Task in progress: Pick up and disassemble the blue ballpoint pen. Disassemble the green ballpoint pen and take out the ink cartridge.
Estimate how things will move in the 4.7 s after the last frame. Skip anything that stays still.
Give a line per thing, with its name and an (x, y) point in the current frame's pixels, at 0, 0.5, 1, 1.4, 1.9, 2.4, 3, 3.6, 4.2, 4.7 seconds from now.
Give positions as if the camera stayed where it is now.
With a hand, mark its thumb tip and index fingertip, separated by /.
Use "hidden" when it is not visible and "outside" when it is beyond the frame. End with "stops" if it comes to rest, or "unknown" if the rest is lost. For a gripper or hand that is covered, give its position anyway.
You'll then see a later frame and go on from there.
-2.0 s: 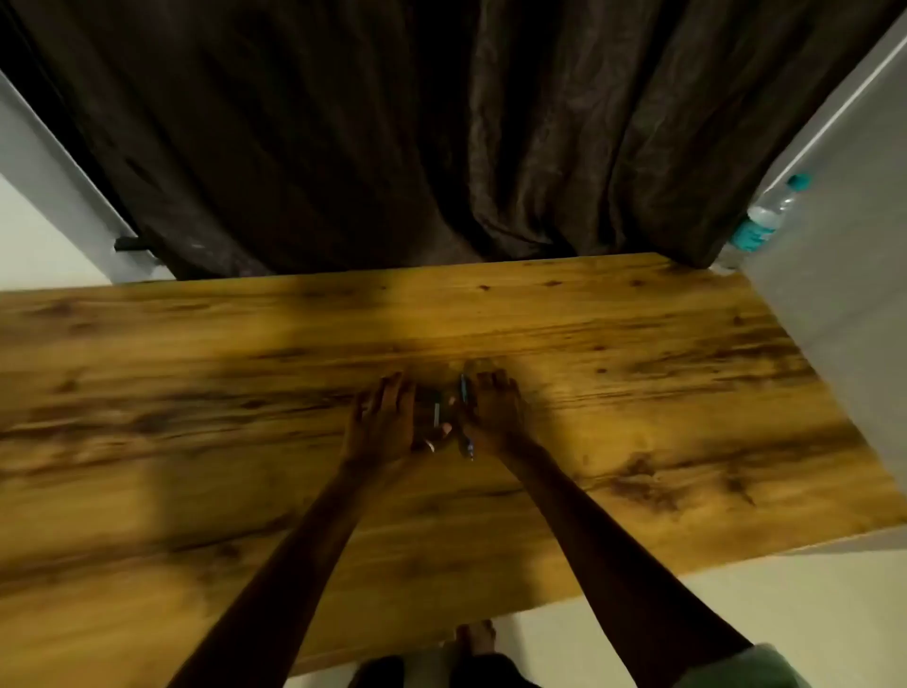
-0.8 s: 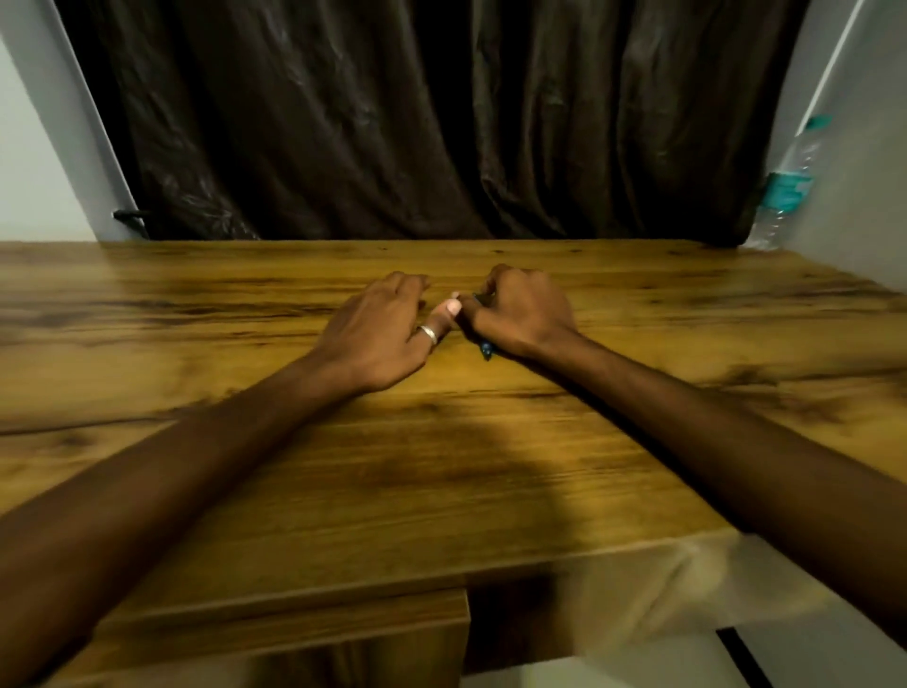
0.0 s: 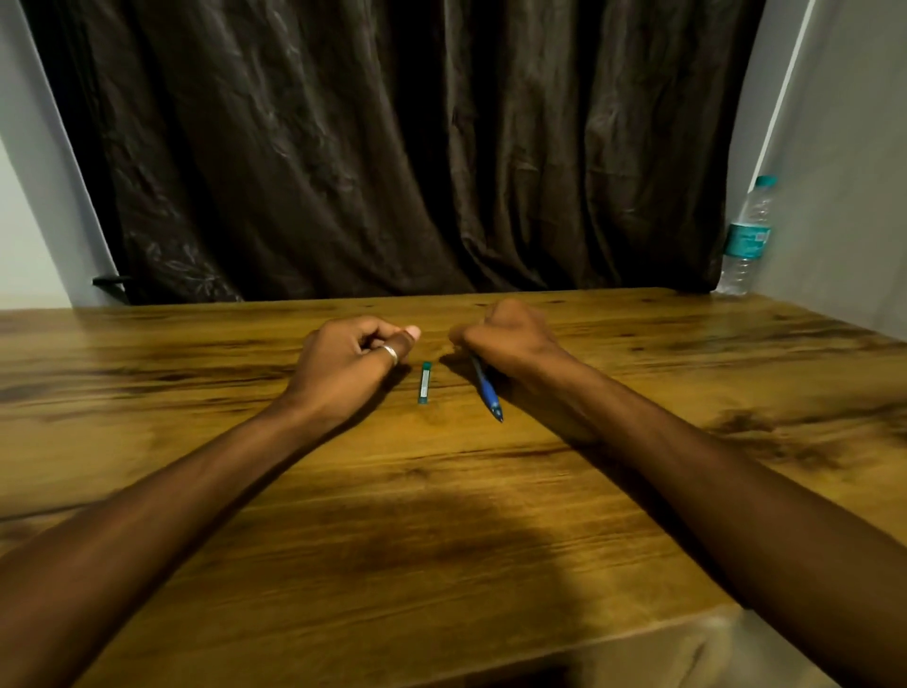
blue pen: (485, 386) (422, 352) (422, 336) (423, 334) (416, 329) (410, 325) (411, 323) (422, 336) (423, 338) (414, 331)
small translucent pen end cap: hidden hidden hidden hidden (462, 318) (443, 372) stops
tiny white eraser plug: hidden hidden hidden hidden (438, 315) (429, 313) (430, 310) (445, 324) (447, 328) (453, 344)
left hand: (415, 326)/(414, 347) (416, 324)/(425, 344) (409, 347)/(419, 343) (409, 341)/(417, 337) (399, 338)/(408, 333) (393, 334)/(398, 331) (394, 332)/(401, 328) (403, 346)/(411, 339) (406, 345)/(412, 344) (399, 339)/(406, 335)
right hand: (448, 333)/(459, 345) (447, 313)/(444, 296) (446, 310)/(438, 312) (448, 321)/(440, 321) (462, 327)/(455, 332) (449, 378)/(445, 385) (496, 268)/(501, 257) (452, 321)/(441, 324) (451, 328)/(443, 333) (468, 360)/(461, 366)

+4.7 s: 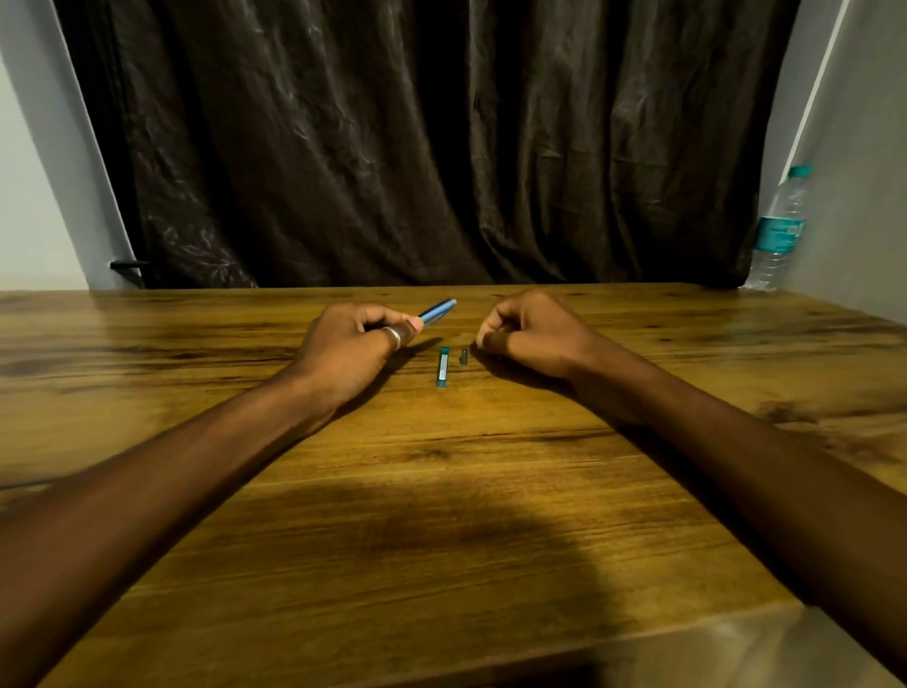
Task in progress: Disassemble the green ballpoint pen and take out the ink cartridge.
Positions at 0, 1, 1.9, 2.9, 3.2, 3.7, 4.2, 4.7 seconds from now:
blue pen: (432, 314) (434, 316) (363, 269) (377, 295) (373, 301) (374, 302) (360, 298) (342, 290)
green refill tube with white label: (442, 369) (442, 369) (443, 358) (403, 298) (402, 303) (405, 311) (389, 307) (372, 296)
small green tube cap: (445, 350) (445, 350) hidden (412, 278) (416, 283) (419, 302) (446, 288) (426, 317)
tiny white eraser plug: (473, 327) (485, 363) stops
left hand: (417, 319)/(424, 317) (418, 322)/(425, 317) (358, 283)/(361, 278) (407, 314)/(406, 310) (401, 318)/(402, 309) (401, 318)/(405, 312) (387, 308)/(386, 308) (369, 297)/(365, 294)
right hand: (488, 345)/(481, 351) (495, 363)/(481, 363) (432, 389)/(430, 345) (376, 346)/(404, 238) (420, 296)/(419, 291) (428, 309)/(420, 304) (449, 292)/(441, 296) (396, 352)/(402, 359)

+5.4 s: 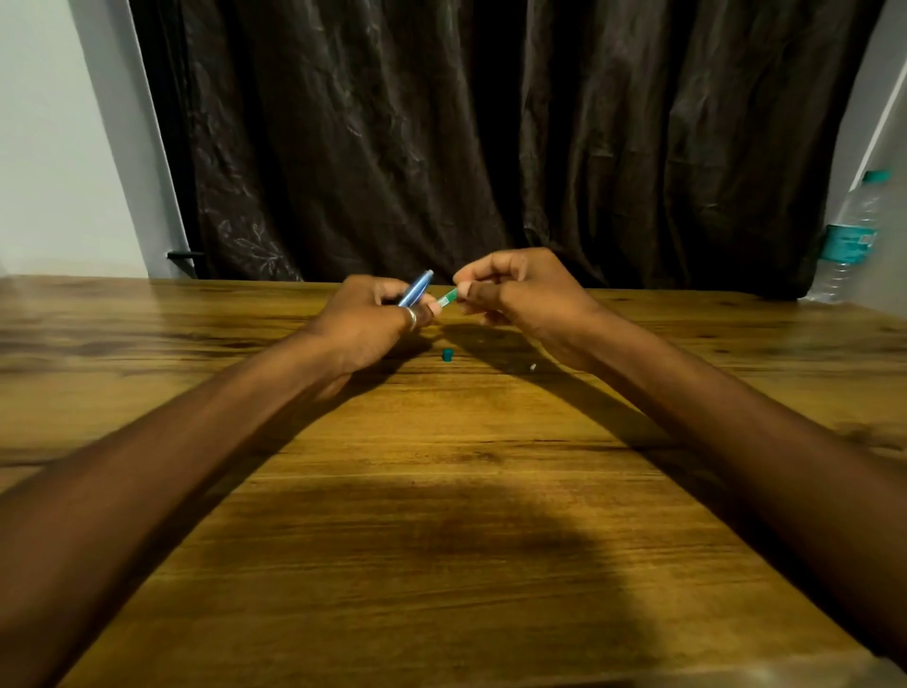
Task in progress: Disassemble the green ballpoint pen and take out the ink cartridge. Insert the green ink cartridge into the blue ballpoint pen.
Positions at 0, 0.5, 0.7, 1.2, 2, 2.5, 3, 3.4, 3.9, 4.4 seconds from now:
blue pen: (414, 292) (380, 260) (378, 258) (377, 259) (384, 258) (420, 329) (424, 312) (427, 298) (431, 305) (434, 307)
green refill tube with white label: (444, 301) (417, 277) (414, 273) (415, 275) (430, 283) (443, 361) (431, 369) stops
thin refill stick: hidden hidden hidden hidden (479, 274) (486, 279) (481, 283) (470, 286) (465, 289) (462, 292)
left hand: (441, 306)/(441, 302) (427, 275)/(411, 251) (423, 273)/(407, 246) (421, 270)/(407, 249) (419, 287)/(417, 281) (444, 356)/(434, 354) (446, 310)/(433, 341) (430, 298)/(448, 292) (431, 308)/(448, 294) (434, 309)/(450, 296)
right hand: (467, 293)/(457, 286) (455, 307)/(447, 293) (452, 311)/(442, 295) (459, 307)/(449, 291) (511, 276)/(512, 260) (515, 280)/(516, 266) (512, 281)/(513, 261) (504, 279)/(503, 258) (494, 277)/(496, 256) (486, 282)/(487, 261)

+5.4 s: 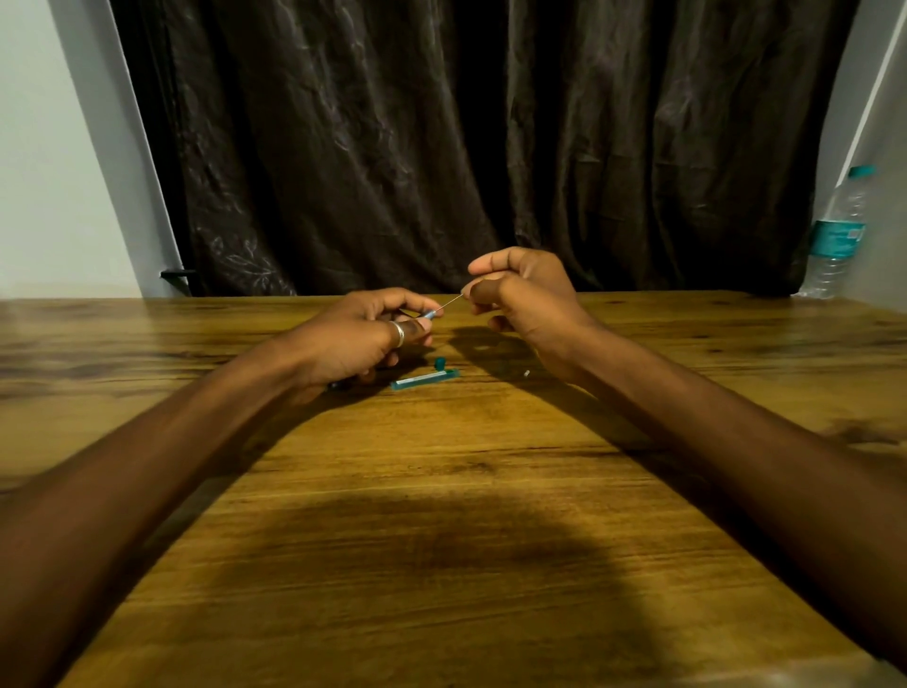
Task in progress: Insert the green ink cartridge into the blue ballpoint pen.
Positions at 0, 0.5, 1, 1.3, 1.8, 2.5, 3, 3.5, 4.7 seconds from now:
blue pen: (428, 315) (430, 316) (429, 315) (402, 333) (409, 358) (359, 300) (366, 306) (378, 309) (382, 310)
green refill tube with white label: (424, 379) (424, 379) (424, 379) (424, 379) (435, 376) (402, 320) (409, 327) (421, 329) (427, 331)
small green tube cap: (439, 363) (439, 363) (439, 363) (439, 363) (439, 363) (439, 363) (447, 336) (456, 305) (447, 324)
left hand: (429, 319)/(447, 307) (435, 320)/(436, 310) (434, 320)/(435, 310) (437, 360)/(426, 349) (434, 380)/(428, 376) (393, 332)/(394, 329) (399, 338)/(401, 332) (410, 341)/(414, 335) (413, 345)/(419, 336)
right hand: (470, 293)/(468, 272) (449, 316)/(445, 291) (452, 312)/(446, 290) (470, 308)/(467, 290) (472, 316)/(464, 308) (456, 344)/(445, 338) (446, 363)/(430, 357) (466, 315)/(458, 295) (454, 330)/(455, 307)

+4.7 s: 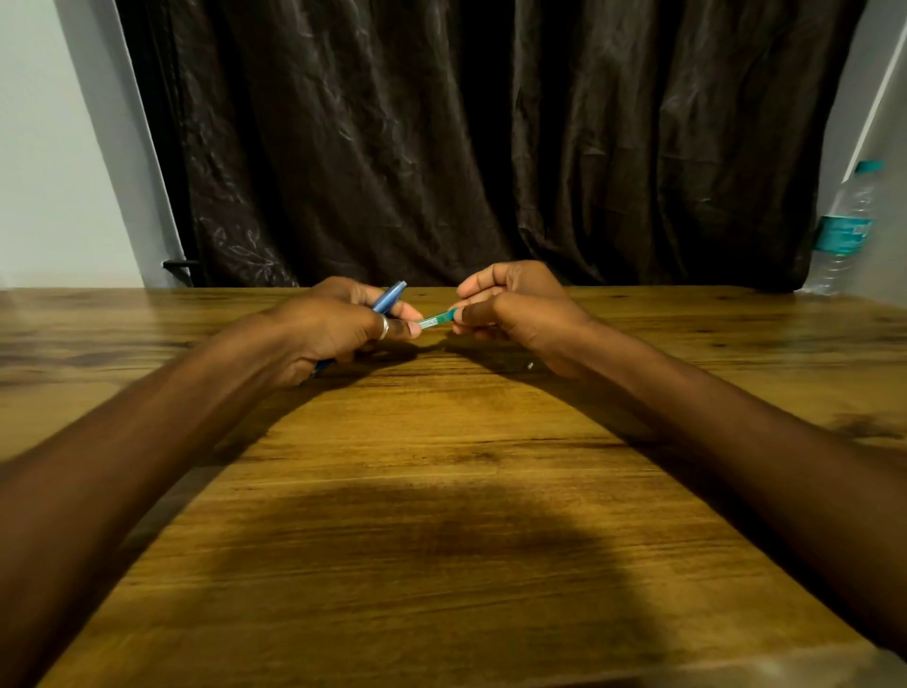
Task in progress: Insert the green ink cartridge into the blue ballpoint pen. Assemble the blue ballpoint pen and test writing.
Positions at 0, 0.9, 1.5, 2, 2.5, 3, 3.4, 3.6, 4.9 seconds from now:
blue pen: (385, 301) (412, 307) (419, 334) (408, 312) (409, 314) (449, 306) (451, 309) (452, 308) (451, 317)
green refill tube with white label: (431, 322) (447, 319) (451, 357) (434, 371) stops
small green tube cap: (451, 315) (464, 305) (456, 351) stops
tiny white eraser plug: (530, 365) (530, 365) (530, 365) (530, 365) (530, 367) (506, 305) (487, 302) (485, 301) (478, 305)
left hand: (417, 336)/(422, 327) (438, 327)/(433, 323) (448, 356)/(427, 363) (436, 319)/(419, 326) (429, 320)/(418, 321) (444, 303)/(457, 303) (454, 318)/(470, 292) (456, 321)/(470, 297) (457, 331)/(460, 309)
right hand: (458, 322)/(459, 299) (469, 292)/(473, 286) (479, 300)/(479, 293) (535, 348)/(531, 346) (534, 368)/(522, 360) (516, 313)/(505, 303) (494, 307)/(489, 286) (493, 305)/(491, 280) (486, 306)/(484, 281)

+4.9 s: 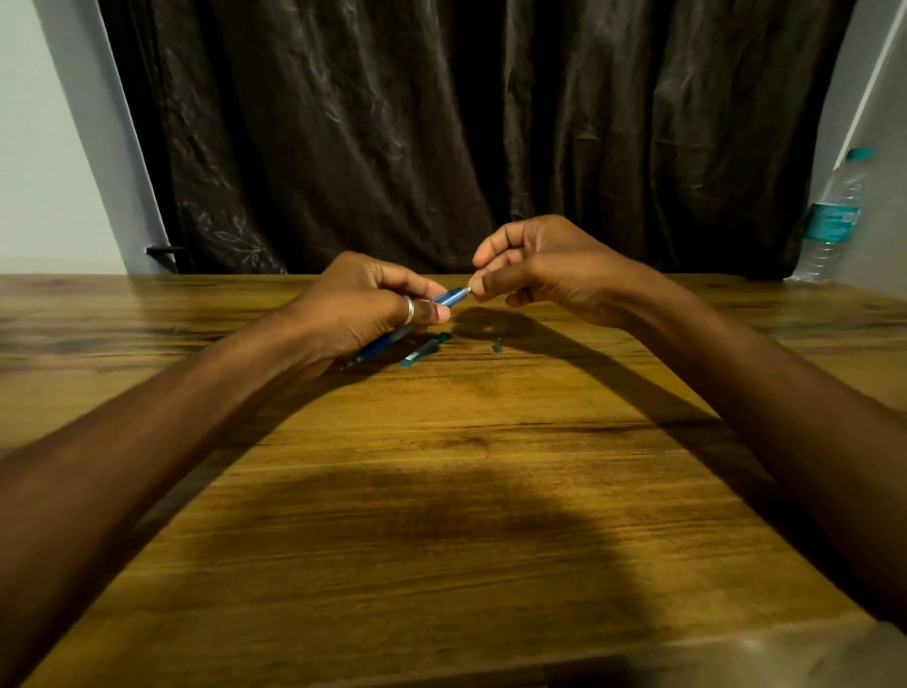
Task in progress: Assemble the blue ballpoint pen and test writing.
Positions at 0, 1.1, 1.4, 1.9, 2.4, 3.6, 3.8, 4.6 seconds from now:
small translucent pen end cap: (497, 346) (497, 346) (497, 346) (497, 346) (499, 346) (474, 285) (472, 289) (460, 284)
left hand: (446, 315)/(449, 294) (443, 307)/(446, 286) (443, 308)/(446, 288) (442, 308)/(445, 287) (438, 321)/(439, 302) (442, 325)/(463, 297) (445, 329)/(466, 299) (445, 312)/(448, 289)
right hand: (476, 291)/(473, 265) (474, 279)/(477, 252) (470, 283)/(475, 258) (467, 282)/(472, 259) (511, 349)/(494, 334) (483, 295)/(470, 285) (478, 299)/(468, 295) (466, 290)/(454, 292)

